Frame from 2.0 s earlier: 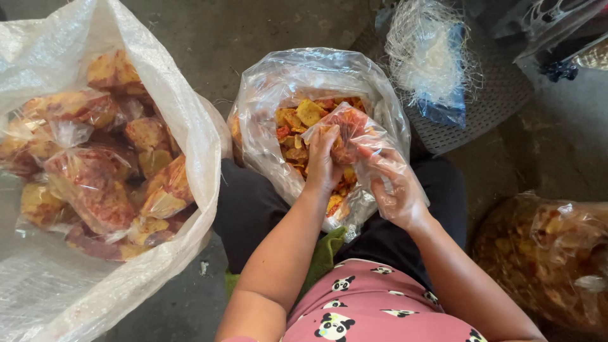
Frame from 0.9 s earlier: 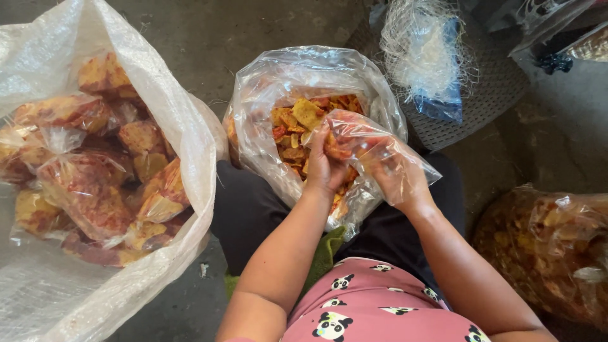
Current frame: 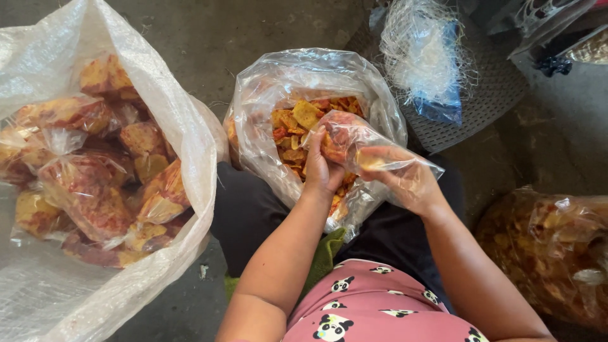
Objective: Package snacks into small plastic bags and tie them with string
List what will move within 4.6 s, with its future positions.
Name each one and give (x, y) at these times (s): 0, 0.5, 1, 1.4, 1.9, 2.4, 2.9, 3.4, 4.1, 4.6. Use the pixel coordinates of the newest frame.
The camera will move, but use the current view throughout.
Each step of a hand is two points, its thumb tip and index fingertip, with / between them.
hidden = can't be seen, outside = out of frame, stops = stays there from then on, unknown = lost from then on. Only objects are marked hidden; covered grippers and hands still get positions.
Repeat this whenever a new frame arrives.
small clear plastic bag of chips: (366, 149) (367, 151) (363, 147) (362, 145) (364, 148) (357, 141) (345, 149) (351, 151) (343, 154) (338, 164)
small yellow chip: (371, 161) (364, 159) (365, 145) (361, 146) (358, 145) hidden hidden hidden hidden hidden
left hand: (326, 129)/(331, 125) (328, 130)/(330, 128) (328, 127)/(330, 123) (329, 129)/(329, 121) (336, 127)/(335, 122) (341, 132)/(336, 120) (336, 131)/(323, 126) (333, 121)/(322, 116) (331, 132)/(322, 128) (317, 134)/(316, 135)
right hand: (370, 175)/(367, 154) (372, 160)/(377, 154) (372, 156)/(383, 152) (371, 161)/(378, 155) (371, 149)/(376, 152) (355, 152)/(356, 163) (341, 168)/(349, 168) (347, 178)/(350, 148) (337, 175)/(331, 141) (352, 217)/(340, 202)

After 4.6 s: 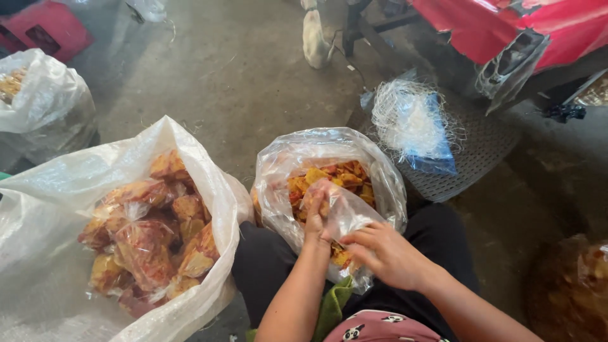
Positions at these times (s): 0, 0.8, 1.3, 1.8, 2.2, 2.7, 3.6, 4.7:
small clear plastic bag of chips: (340, 214) (336, 184) (353, 181) (262, 149) (264, 148) (278, 154) (320, 149) (356, 187)
orange seasoned chip: hidden hidden hidden hidden hidden (351, 179) (359, 189) (358, 188)
left hand: (323, 192)/(324, 193) (311, 189)/(335, 181) (325, 196)/(348, 179) (248, 179)/(257, 159) (249, 171)/(265, 156) (258, 170)/(277, 158) (291, 171)/(304, 156) (325, 181)/(343, 177)
right hand: (350, 255)/(340, 244) (350, 170)/(347, 171) (353, 146)/(357, 166) (361, 102)/(354, 108) (336, 198)/(328, 187) (347, 183)/(355, 174) (370, 186)/(368, 183) (383, 186)/(366, 181)

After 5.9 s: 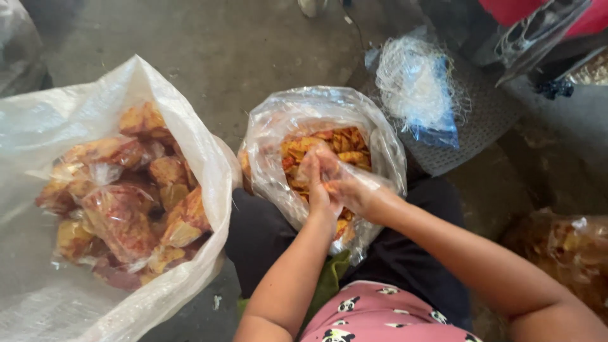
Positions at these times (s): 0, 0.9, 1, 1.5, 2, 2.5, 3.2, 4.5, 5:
small clear plastic bag of chips: (340, 177) (358, 172) (359, 173) (356, 173) (349, 171) (358, 180) (356, 181) (304, 168) (304, 167)
orange seasoned chip: hidden (361, 203) (361, 204) (360, 206) (357, 190) (363, 213) hidden (299, 172) (301, 172)
left hand: (313, 153)/(317, 155) (362, 180)/(318, 152) (362, 182)/(318, 155) (358, 181)/(314, 155) (345, 170)/(314, 153) (368, 192)/(315, 161) (371, 198)/(314, 169) (283, 149)/(290, 148) (281, 149)/(292, 147)
right hand: (338, 197)/(324, 178) (368, 215)/(361, 197) (369, 217)/(361, 198) (365, 215)/(359, 200) (364, 202)/(366, 192) (362, 216)/(360, 207) (358, 217)/(360, 206) (353, 198)/(345, 196) (322, 248)/(338, 218)

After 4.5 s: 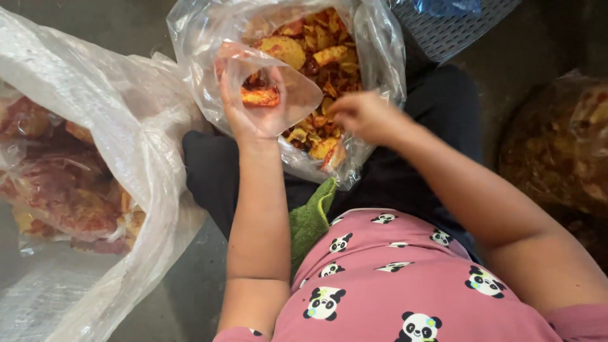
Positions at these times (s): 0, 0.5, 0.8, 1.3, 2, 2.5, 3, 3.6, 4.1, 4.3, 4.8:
small clear plastic bag of chips: (264, 90) (266, 87) (265, 94) (270, 91) (267, 88) (268, 78) (259, 86) (261, 77) (273, 85) (248, 79) (236, 77)
orange seasoned chip: (259, 97) (263, 95) (261, 98) (271, 103) (269, 105) (261, 100) hidden hidden hidden hidden hidden
broad yellow chip with red edge: hidden hidden hidden hidden (347, 105) (373, 90) (258, 95) (265, 85) (273, 90) (246, 86) (229, 84)
red-coated chip: hidden hidden hidden hidden (354, 148) (354, 148) (354, 148) (354, 148) (354, 148) (354, 148) (318, 133)
left hand: (226, 70)/(239, 63) (226, 68)/(244, 60) (220, 70)/(233, 66) (230, 73)/(250, 74) (226, 78)/(243, 74) (231, 70)/(239, 70) (234, 72)/(244, 64) (260, 65)/(268, 61) (253, 68)/(271, 75) (214, 79)/(224, 73) (189, 71)/(214, 70)
right hand: (338, 117)/(328, 115) (313, 174)/(327, 136) (322, 160)/(325, 140) (331, 167)/(321, 141) (361, 98)/(353, 88) (381, 94)/(393, 59) (271, 114)/(270, 84) (291, 111)/(267, 86) (301, 113)/(283, 99) (337, 100)/(330, 98) (322, 122)/(315, 107)

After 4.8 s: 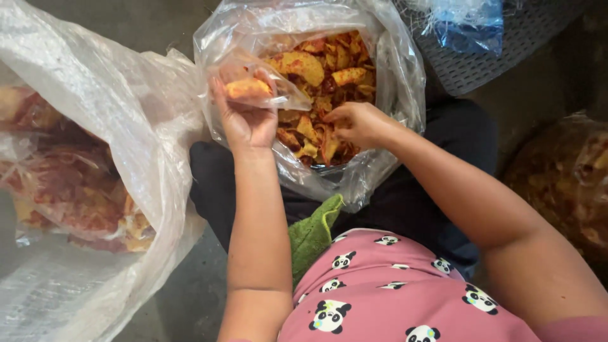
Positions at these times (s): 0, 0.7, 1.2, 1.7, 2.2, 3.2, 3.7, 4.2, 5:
small clear plastic bag of chips: (257, 84) (250, 74) (252, 73) (256, 74) (264, 74) (282, 82) (292, 86) (285, 84) (287, 83)
broad yellow chip with red edge: (249, 89) (240, 80) (242, 78) (249, 76) (257, 78) (282, 84) (292, 89) hidden hidden
large oval yellow chip: (302, 66) (310, 52) (340, 112) (343, 124) (342, 134) stops
bright yellow chip: hidden hidden hidden hidden hidden (322, 85) (310, 71) (286, 86) (284, 81)
left hand: (212, 73)/(235, 74) (206, 65)/(230, 65) (208, 68)/(232, 67) (215, 71)/(227, 59) (225, 73)/(239, 59) (252, 67)/(269, 82) (261, 60)/(281, 78) (276, 67)/(292, 79) (262, 69)/(276, 75)
right hand: (335, 134)/(329, 119) (334, 53)/(332, 47) (354, 94)/(351, 90) (348, 117)/(349, 98) (351, 109)/(348, 105) (348, 85)/(351, 87) (328, 70)/(337, 75) (302, 89)/(309, 77) (353, 109)/(351, 103)

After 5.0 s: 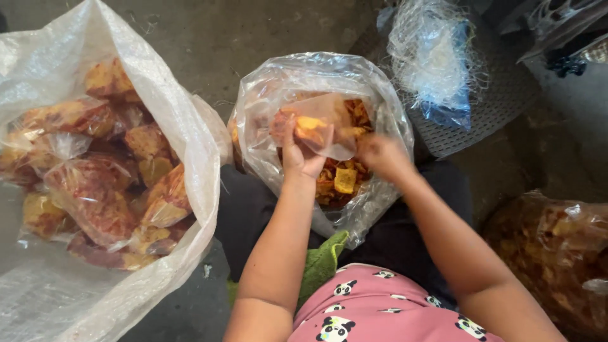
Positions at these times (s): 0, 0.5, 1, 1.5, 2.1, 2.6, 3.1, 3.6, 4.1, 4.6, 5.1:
small clear plastic bag of chips: (312, 126) (310, 127) (309, 124) (304, 122) (313, 119) (312, 120) (312, 120) (292, 112) stops
large oval yellow chip: (345, 181) (343, 190) (357, 128) (358, 125) (324, 122) (330, 126) (304, 117) (286, 108) stops
left hand: (295, 113)/(303, 119) (290, 113)/(300, 119) (285, 112)/(296, 120) (285, 111)/(298, 118) (304, 108)/(312, 110) (321, 119)/(302, 113) (282, 119)/(297, 109) (263, 107)/(283, 104) stops
right hand: (360, 155)/(358, 150) (345, 183)/(348, 176) (370, 137)/(382, 140) (370, 137)/(385, 135) (335, 120)/(347, 127) (344, 123)/(348, 121) (397, 103)/(396, 89) (330, 185)/(327, 176) (344, 168)/(340, 160) (351, 159)/(346, 151) (352, 138)/(351, 121)

